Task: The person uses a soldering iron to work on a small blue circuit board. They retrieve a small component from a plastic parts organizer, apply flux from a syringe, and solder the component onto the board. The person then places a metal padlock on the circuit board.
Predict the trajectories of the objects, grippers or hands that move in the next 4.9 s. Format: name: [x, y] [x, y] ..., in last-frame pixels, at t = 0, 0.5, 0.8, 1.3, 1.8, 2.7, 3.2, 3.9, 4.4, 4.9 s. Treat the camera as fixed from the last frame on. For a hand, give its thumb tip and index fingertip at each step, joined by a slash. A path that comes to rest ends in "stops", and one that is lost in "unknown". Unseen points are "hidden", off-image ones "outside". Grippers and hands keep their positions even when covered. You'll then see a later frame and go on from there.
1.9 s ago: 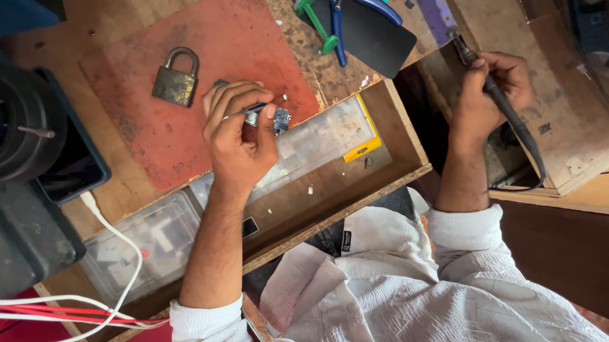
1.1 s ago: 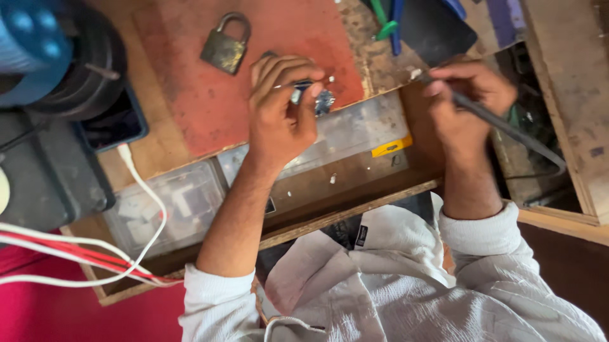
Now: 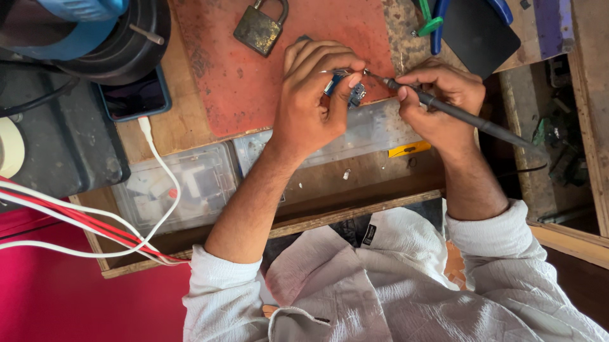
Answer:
black soldering iron: [451, 111] [452, 110] [453, 107] [452, 106] [452, 107] [463, 102] [460, 105] [457, 110] [474, 101] [450, 21]
right hand: [400, 87]/[403, 80] [399, 84]/[402, 77] [400, 82]/[402, 75] [400, 83]/[402, 76] [400, 82]/[403, 77] [410, 78]/[413, 75] [409, 84]/[411, 79] [407, 88]/[410, 81] [450, 61]/[456, 47] [428, 25]/outside

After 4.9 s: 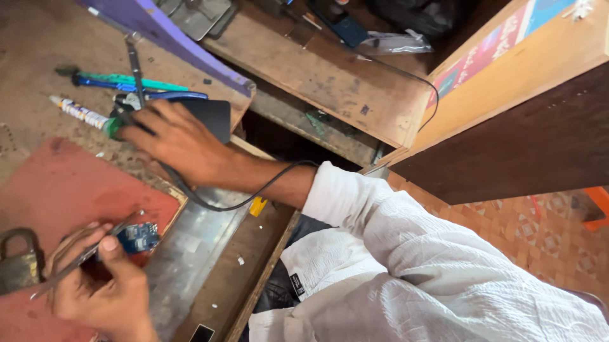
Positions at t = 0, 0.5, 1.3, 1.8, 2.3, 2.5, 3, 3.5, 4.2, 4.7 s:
black soldering iron: [152, 147] [149, 147] [170, 183] [257, 170] [259, 172] [258, 172] [260, 168] stops
flux syringe with green plunger: [103, 123] [103, 134] [164, 176] [200, 202] [204, 210] stops
left hand: [106, 241]/[104, 237] [102, 238]/[100, 236] [107, 245]/[100, 242] [105, 247]/[95, 250] [104, 247]/[91, 250] [105, 245]/[93, 249] [104, 245]/[95, 246] [105, 245]/[96, 247] [106, 246]/[99, 250] [106, 246]/[103, 253]
right hand: [143, 160]/[121, 133] [138, 157]/[125, 141] [142, 171]/[123, 165] [226, 176]/[215, 169] [235, 179]/[226, 176] [233, 177]/[226, 176] [232, 172]/[227, 175] stops

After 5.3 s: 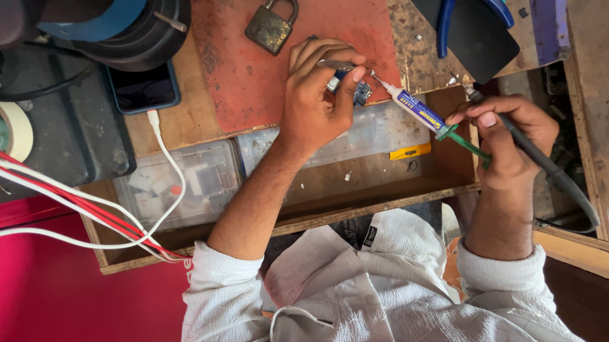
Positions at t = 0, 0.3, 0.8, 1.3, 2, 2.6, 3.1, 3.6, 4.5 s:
black soldering iron: [521, 139] [526, 134] [471, 46] [487, 52] [477, 52] [472, 33] [470, 24] [489, 30] [469, 116]
flux syringe with green plunger: [434, 123] [440, 116] [430, 4] [457, 12] stops
right hand: [488, 118]/[475, 116] [497, 111]/[485, 111] [462, 17]/[454, 10] [464, 48]/[467, 20] [439, 40]/[461, 7] [439, 14]/[430, 4] [444, 11]/[443, 5] [446, 15]/outside [424, 86]/[426, 82]

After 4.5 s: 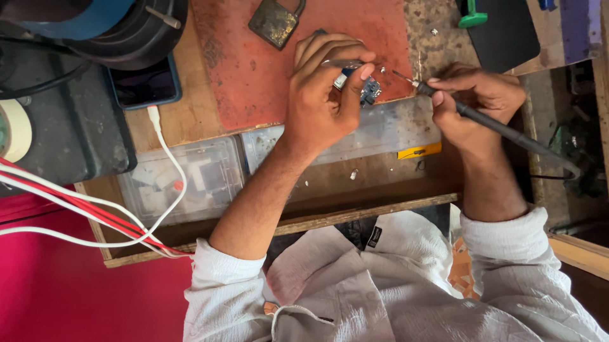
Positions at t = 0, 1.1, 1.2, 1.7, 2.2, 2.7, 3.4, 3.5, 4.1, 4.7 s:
black soldering iron: [481, 118] [474, 112] [474, 111] [482, 107] [481, 108] [478, 107] [477, 105] [477, 104] [480, 103] [480, 107]
right hand: [435, 86]/[437, 81] [424, 85]/[427, 83] [424, 84]/[427, 83] [429, 79]/[429, 81] [429, 79]/[429, 81] [426, 78]/[427, 81] [424, 77]/[426, 80] [424, 76]/[426, 79] [426, 75]/[428, 78] [427, 81]/[429, 82]

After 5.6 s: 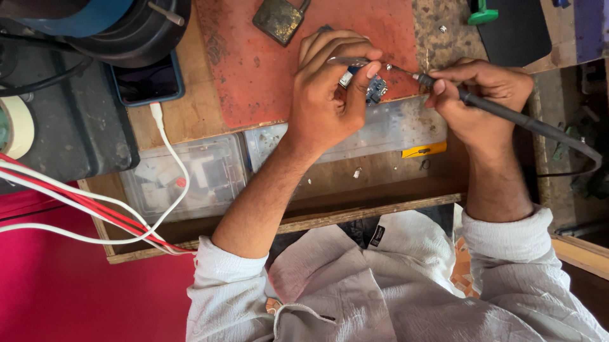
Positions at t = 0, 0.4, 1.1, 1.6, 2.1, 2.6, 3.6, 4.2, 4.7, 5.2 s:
black soldering iron: [488, 106] [487, 107] outside outside outside [506, 106] [495, 98] [498, 90] stops
right hand: [433, 77]/[434, 78] [438, 76]/[439, 80] outside/[586, 104] outside/[599, 113] outside/[605, 108] [448, 77]/[450, 73] [436, 79]/[435, 71] [441, 79]/[441, 70] [439, 74]/[439, 68] [438, 74]/[438, 72]

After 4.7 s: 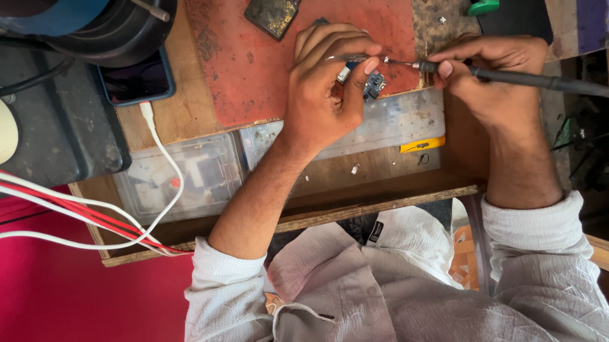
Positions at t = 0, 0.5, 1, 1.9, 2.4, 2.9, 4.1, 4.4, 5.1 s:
black soldering iron: [500, 76] [499, 77] [499, 78] [496, 87] stops

